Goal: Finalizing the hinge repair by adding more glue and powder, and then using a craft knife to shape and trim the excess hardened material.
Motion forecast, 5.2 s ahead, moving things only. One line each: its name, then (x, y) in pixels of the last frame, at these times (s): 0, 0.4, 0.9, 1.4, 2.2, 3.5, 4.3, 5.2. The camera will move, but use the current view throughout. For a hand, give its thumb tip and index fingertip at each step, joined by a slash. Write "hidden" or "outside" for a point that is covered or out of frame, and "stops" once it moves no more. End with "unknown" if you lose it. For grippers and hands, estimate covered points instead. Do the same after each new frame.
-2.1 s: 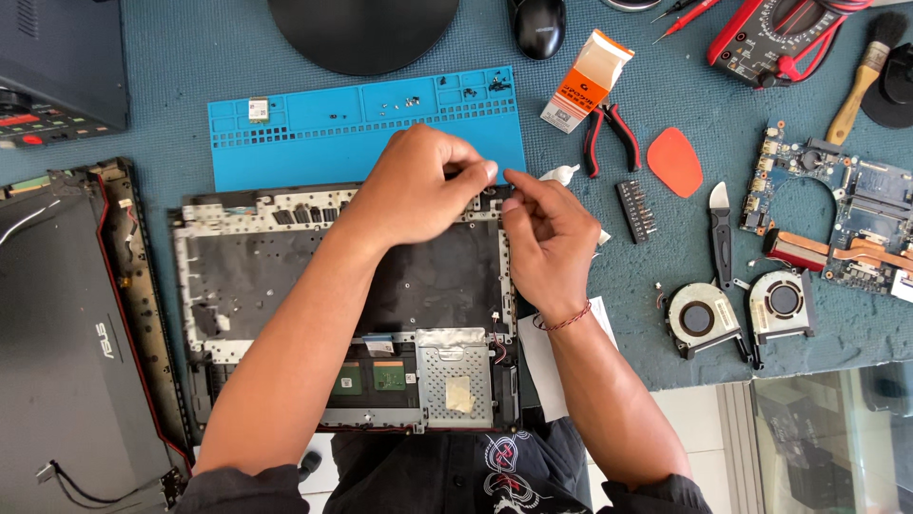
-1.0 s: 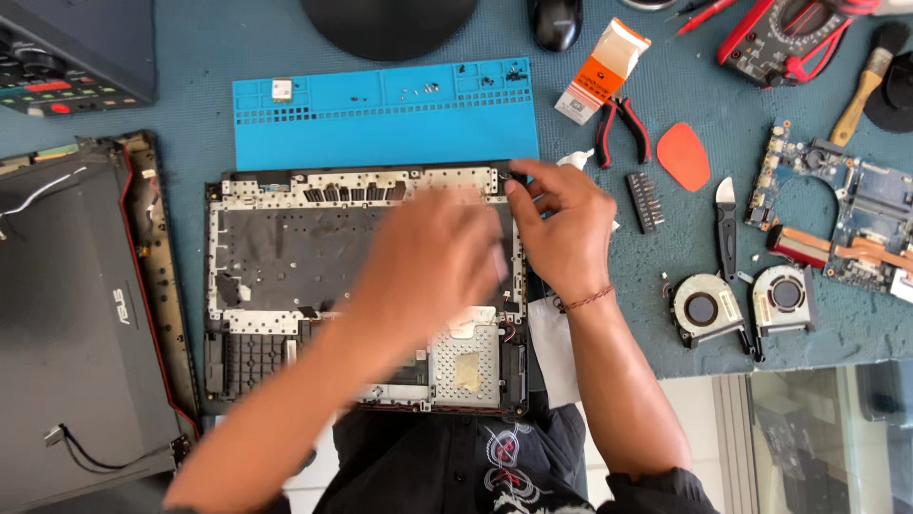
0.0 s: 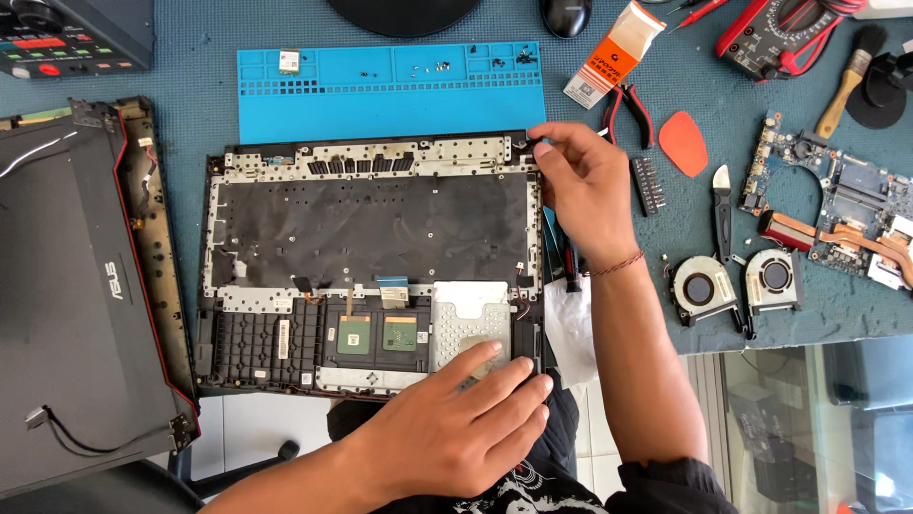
laptop palmrest chassis: (374, 267) (389, 264) (376, 262) (362, 252) (365, 260) (312, 343) (267, 400) (280, 395)
left hand: (538, 422)/(535, 409) (554, 413)/(553, 402) (573, 475)/(579, 437) (594, 446)/(612, 411) (596, 433)/(598, 413) outside outside outside
right hand: (541, 144)/(529, 139) (560, 144)/(545, 135) (568, 143)/(556, 141) (562, 165)/(547, 169) (553, 173)/(547, 181) (570, 217)/(559, 230) (535, 305)/(519, 280) (537, 399)/(512, 351)

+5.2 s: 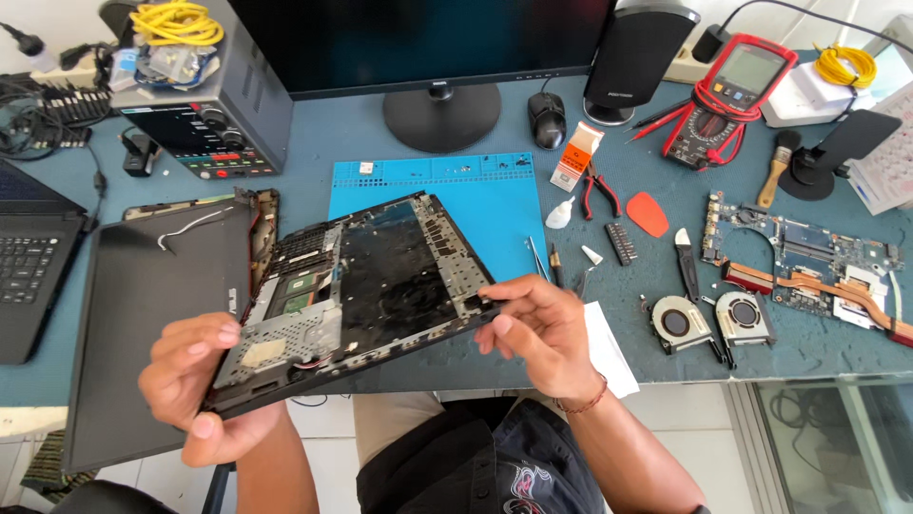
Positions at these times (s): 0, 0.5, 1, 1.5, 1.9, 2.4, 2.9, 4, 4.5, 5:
laptop palmrest chassis: (354, 293) (351, 296) (352, 308) (347, 309) (343, 300) (340, 297) (338, 296) (325, 298) (329, 296) (333, 292)
left hand: (203, 416)/(201, 352) (211, 426)/(202, 364) (220, 433)/(213, 371) (190, 440)/(175, 380) (178, 417)/(164, 354) (173, 411)/(158, 349) (170, 409)/(157, 347) (162, 397)/(144, 340) (167, 399)/(150, 340) (172, 395)/(157, 335)
right hand: (498, 316)/(486, 296) (497, 322)/(492, 291) (496, 330)/(497, 304) (472, 360)/(488, 327) (472, 325)/(476, 291) (469, 322)/(472, 283) (469, 319)/(475, 284) (471, 310)/(473, 280) stops

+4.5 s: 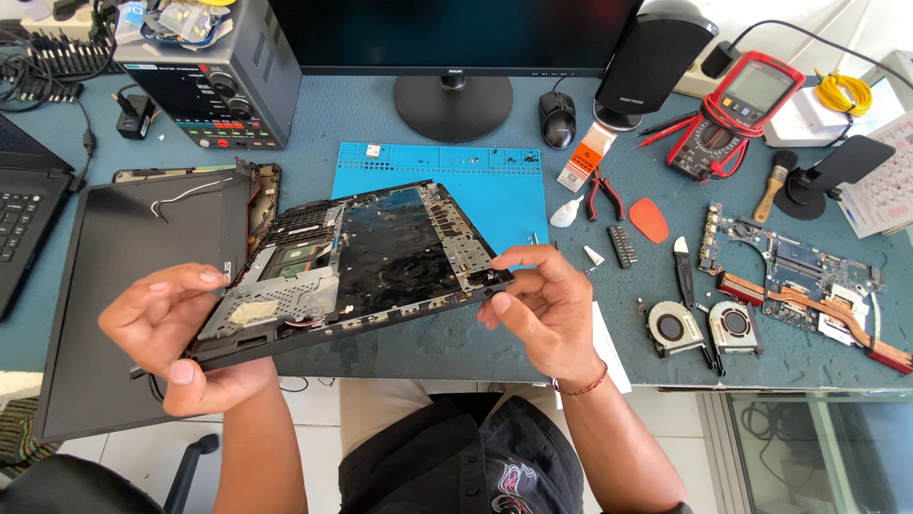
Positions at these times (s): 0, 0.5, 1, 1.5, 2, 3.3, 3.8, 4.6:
laptop palmrest chassis: (354, 268) (359, 265) (360, 265) (362, 266) (362, 267) (428, 257) (424, 228) (415, 256)
left hand: (181, 361)/(164, 298) (186, 357)/(172, 294) (188, 354)/(171, 292) (188, 353)/(171, 293) (189, 357)/(174, 294) (346, 214)/(312, 201) (333, 185)/(297, 203) (350, 247)/(284, 259)
right hand: (498, 295)/(497, 267) (501, 292)/(502, 269) (502, 290)/(505, 253) (502, 290)/(504, 254) (503, 293)/(505, 257) (566, 288)/(560, 280) (548, 196)/(540, 194) (524, 191)/(523, 186)

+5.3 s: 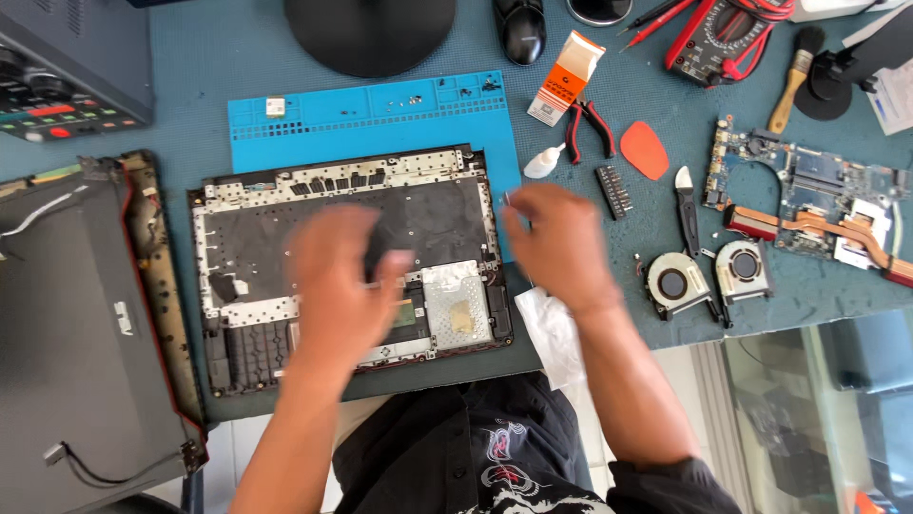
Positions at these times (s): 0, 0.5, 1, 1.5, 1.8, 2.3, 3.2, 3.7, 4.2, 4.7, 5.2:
small white glue bottle: (542, 164) (542, 164) (542, 154) (561, 158) (564, 161) (555, 162) (562, 160) stops
white conical glue cap: (581, 211) (583, 211) (571, 134) (583, 139) stops
silver tweezers: (521, 246) (521, 246) (521, 246) (521, 246) (521, 246) (521, 246) (521, 246) (511, 214) (509, 200) (509, 200) (518, 214)
left hand: (406, 253)/(376, 217) (570, 221)/(569, 220) (551, 159)/(550, 135) (570, 165)/(573, 146) (569, 166)/(573, 148) (561, 171)/(562, 159) (469, 170)/(475, 145) (530, 257)/(519, 246) (460, 156)/(461, 153) (465, 154)/(463, 160) (457, 157)/(448, 171)
right hand: (502, 211)/(507, 208) (574, 213)/(577, 202) (571, 141)/(574, 123) (580, 146)/(585, 135) (575, 151)/(582, 142) (559, 147)/(574, 158) (562, 228)/(564, 221) (538, 236)/(546, 215) (539, 225)/(545, 205) (502, 195)/(505, 183) (525, 241)/(535, 233)

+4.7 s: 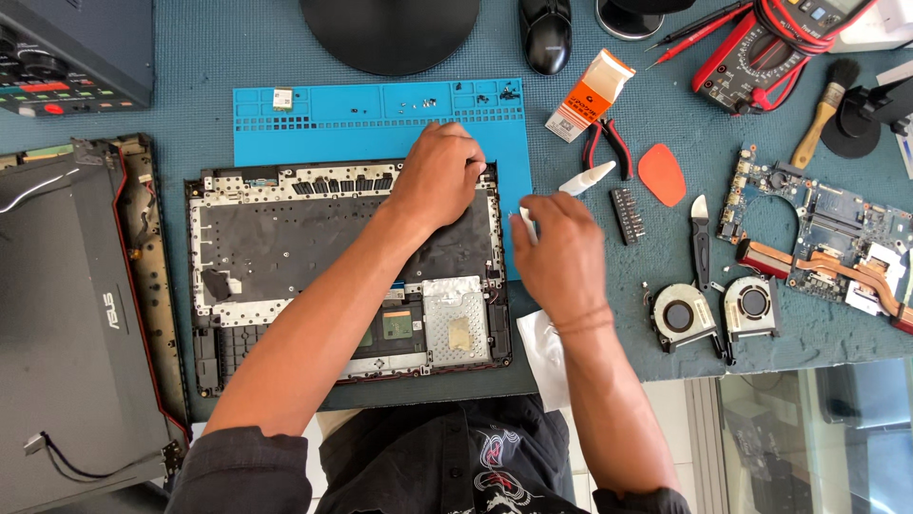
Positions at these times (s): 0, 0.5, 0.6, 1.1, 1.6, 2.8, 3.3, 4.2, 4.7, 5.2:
silver tweezers: (528, 223) (534, 239) (535, 241) (546, 252) (536, 250) stops
cream tool drawer: hidden hidden hidden hidden hidden (797, 445) (767, 427) (772, 428) (755, 394) hidden
silver craft knife: hidden hidden hidden hidden hidden hidden hidden (637, 417) (668, 436) (627, 434)
left hand: (481, 167)/(479, 173) (473, 170)/(463, 184) (476, 168)/(465, 184) (535, 241)/(527, 244) (625, 427)/(652, 394) (666, 476)/(671, 472) (610, 475)/(621, 470) (629, 473)/(639, 464) (623, 431)/(624, 434) (608, 408)/(601, 412)
right hand: (518, 215)/(522, 204) (536, 263)/(548, 256) (530, 266)/(547, 257) (554, 281)/(561, 286) (635, 379)/(622, 367) (677, 455)/(724, 477) (635, 413)/(632, 422) (647, 425)/(645, 423) (682, 461)/(678, 454) (632, 444)/(630, 440)

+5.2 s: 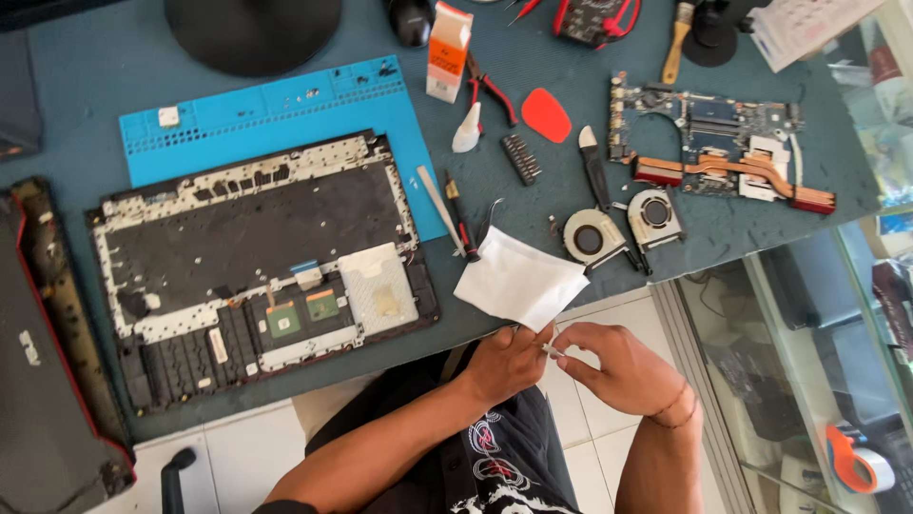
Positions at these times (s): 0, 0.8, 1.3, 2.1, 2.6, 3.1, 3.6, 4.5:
laptop palmrest chassis: (261, 268) (261, 268) (278, 277) stops
silver craft knife: (553, 353) (439, 132) (430, 164) (425, 176) (426, 177) (421, 177) (435, 173) (424, 177)
left hand: (544, 340)/(541, 347) (339, 163)/(338, 139) (357, 134)/(366, 130) (358, 146)/(362, 133) (357, 145)/(360, 133) (358, 145)/(360, 135) (363, 148)/(366, 142) (362, 145)/(361, 145)
right hand: (558, 359)/(559, 358) (405, 129)/(400, 133) (399, 148)/(400, 145) (392, 154)/(395, 149) (394, 154)/(398, 156) (393, 156)/(399, 160) (406, 154)/(411, 156) (396, 156)/(398, 156)

